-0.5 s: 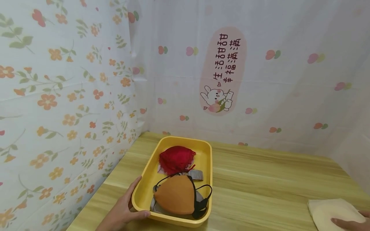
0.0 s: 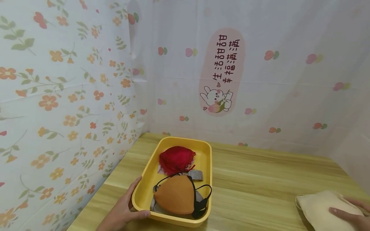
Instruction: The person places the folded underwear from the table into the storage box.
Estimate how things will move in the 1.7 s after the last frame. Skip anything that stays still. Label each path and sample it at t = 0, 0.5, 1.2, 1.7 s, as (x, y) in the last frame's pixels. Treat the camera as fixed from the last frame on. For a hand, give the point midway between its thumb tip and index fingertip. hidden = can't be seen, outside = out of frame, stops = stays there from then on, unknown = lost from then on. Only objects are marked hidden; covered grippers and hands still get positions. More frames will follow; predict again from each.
folded cream bra: hidden (296, 205) (247, 187) hidden

